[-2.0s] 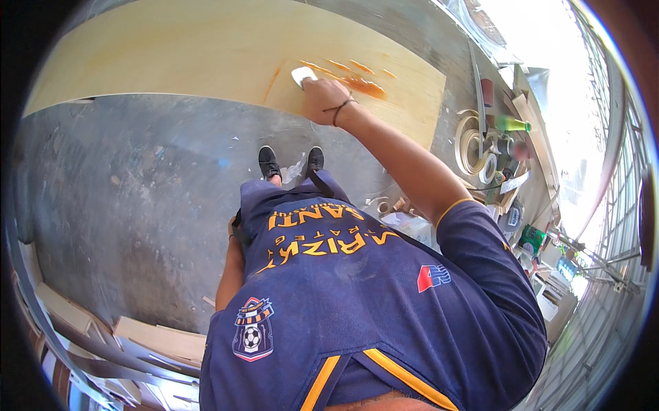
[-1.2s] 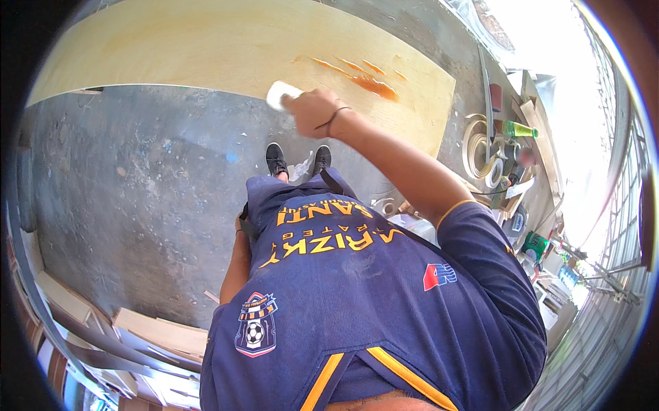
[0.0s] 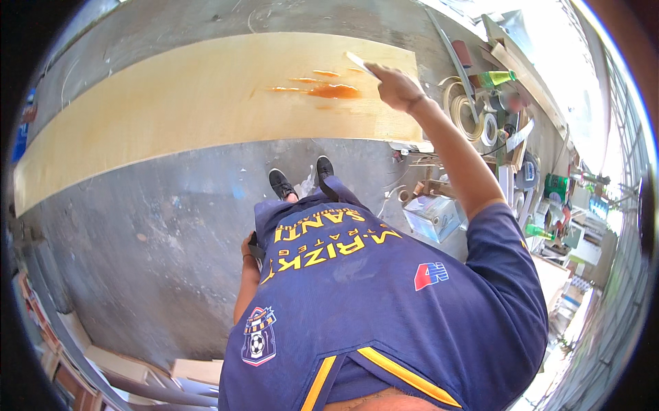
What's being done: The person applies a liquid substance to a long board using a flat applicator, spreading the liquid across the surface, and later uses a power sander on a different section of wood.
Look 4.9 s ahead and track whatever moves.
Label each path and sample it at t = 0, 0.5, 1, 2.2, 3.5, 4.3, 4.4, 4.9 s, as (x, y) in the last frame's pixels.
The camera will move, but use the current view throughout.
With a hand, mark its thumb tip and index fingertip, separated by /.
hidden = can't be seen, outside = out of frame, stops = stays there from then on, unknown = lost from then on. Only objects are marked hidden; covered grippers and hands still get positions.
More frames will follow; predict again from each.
white plastic glue spreader: (360, 64) (387, 65) (287, 94) (363, 105) (292, 177) (89, 262) (76, 261) (44, 222)
left hand: (248, 229)/(255, 235) (247, 232)/(258, 243) (253, 239)/(260, 242) (251, 228)/(256, 233) (277, 276)/(279, 277) (247, 289)/(247, 291) (238, 288)/(238, 289) (202, 282)/(203, 283)
right hand: (383, 84)/(367, 65) (381, 66)/(376, 60) (310, 95)/(285, 98) (380, 125)/(369, 114) (323, 191)/(301, 171) (99, 259)/(87, 255) (81, 257)/(71, 251) (48, 220)/(44, 213)

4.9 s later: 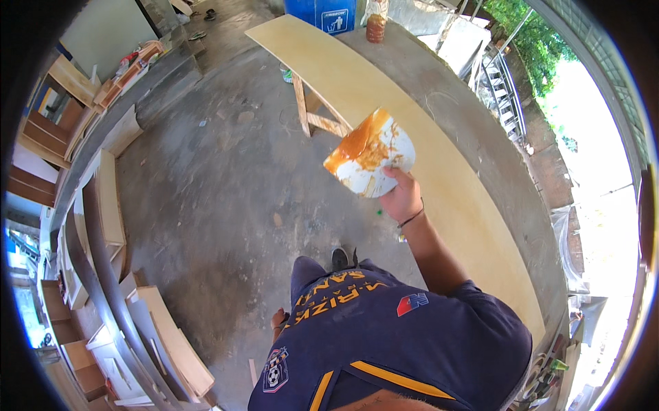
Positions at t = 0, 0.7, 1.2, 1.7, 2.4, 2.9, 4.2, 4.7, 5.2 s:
white plastic glue spreader: (371, 154) (381, 33) outside outside outside outside outside outside (398, 3)
left hand: (288, 312)/(284, 311) (251, 210)/(252, 215) (251, 198)/(248, 200) (257, 162)/(256, 168) (252, 178)/(253, 175) stops
right hand: (389, 172)/(380, 153) (388, 39)/(391, 33) outside outside outside outside outside (400, 8)/outside (405, 14)/(403, 5)

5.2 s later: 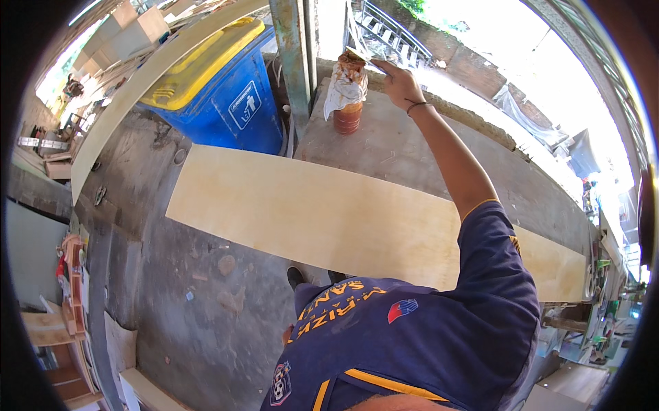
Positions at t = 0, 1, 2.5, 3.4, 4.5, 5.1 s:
white plastic glue spreader: (366, 60) (417, 64) hidden hidden hidden hidden
left hand: (297, 326)/(293, 323) (296, 321)/(291, 318) (270, 290)/(269, 290) (413, 304)/(405, 302) (535, 309)/(526, 310) (549, 300)/(544, 301)
right hand: (387, 77)/(374, 61) (423, 67)/(424, 62) (426, 316)/(433, 307) (397, 396)/(397, 394) (465, 390)/(465, 388) (546, 348)/(546, 345)

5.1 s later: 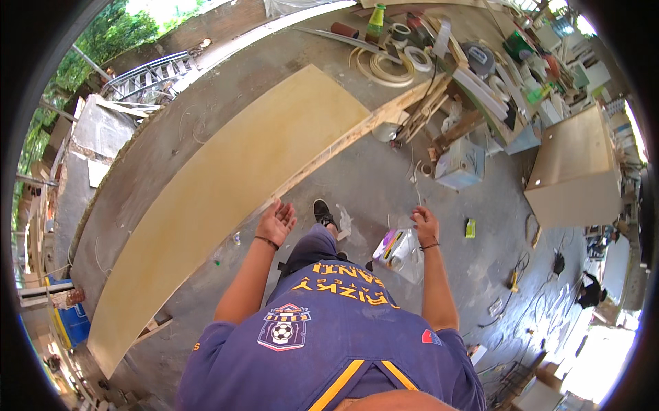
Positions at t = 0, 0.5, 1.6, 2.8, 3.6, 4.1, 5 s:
long pale wooden board: (211, 195) (211, 195) (211, 195) (200, 167) (223, 150) (224, 172) (219, 174)
left hand: (276, 200)/(283, 203) (286, 185)/(292, 188) (282, 161)/(280, 165) (261, 135)/(249, 136) (304, 168)/(296, 164) (301, 234)/(295, 233) (277, 226)/(272, 226)
right hand: (415, 215)/(414, 208) (379, 132)/(378, 128) (319, 40)/(316, 49) (314, 40)/(309, 49) (319, 66)/(316, 76) (327, 94)/(326, 102) (368, 93)/(360, 86)

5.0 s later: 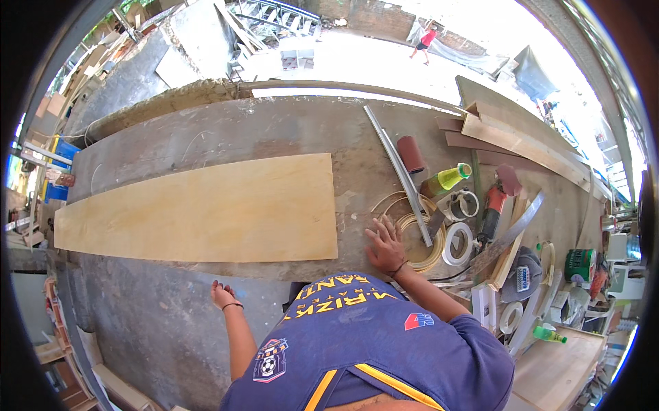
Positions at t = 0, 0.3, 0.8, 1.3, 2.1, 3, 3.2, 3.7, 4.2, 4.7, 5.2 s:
left hand: (219, 285)/(216, 280) (246, 289)/(244, 286) (268, 308)/(268, 305) (273, 307)/(273, 304) (274, 307)/(275, 305) (275, 308)/(277, 305) (274, 307)/(277, 304) stops

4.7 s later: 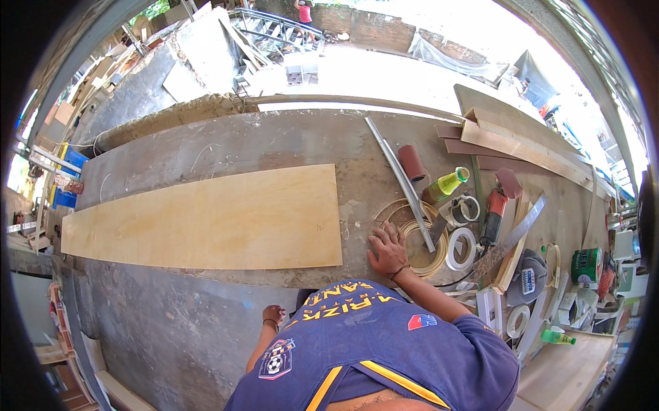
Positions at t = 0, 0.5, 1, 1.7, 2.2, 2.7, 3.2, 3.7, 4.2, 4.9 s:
long pale wooden board: (204, 224) (204, 224) (204, 224) (204, 224) (204, 224) (204, 224) (204, 224) (204, 224) (190, 219) (191, 225)
left hand: (281, 317)/(283, 314) (280, 313)/(279, 312) (276, 308)/(279, 306) (276, 309)/(277, 308) (276, 311)/(278, 310) (277, 312)/(278, 311) (279, 312)/(280, 309) (286, 317)/(284, 314) (271, 322)/(270, 321) (233, 300)/(232, 293)
right hand: (371, 252)/(372, 239) (370, 253)/(371, 240) (370, 253)/(371, 240) (370, 253)/(370, 240) (370, 254)/(371, 240) (369, 254)/(370, 241) (369, 250)/(371, 237) (351, 194)/(354, 179) (329, 164)/(336, 153) (340, 173)/(351, 164)

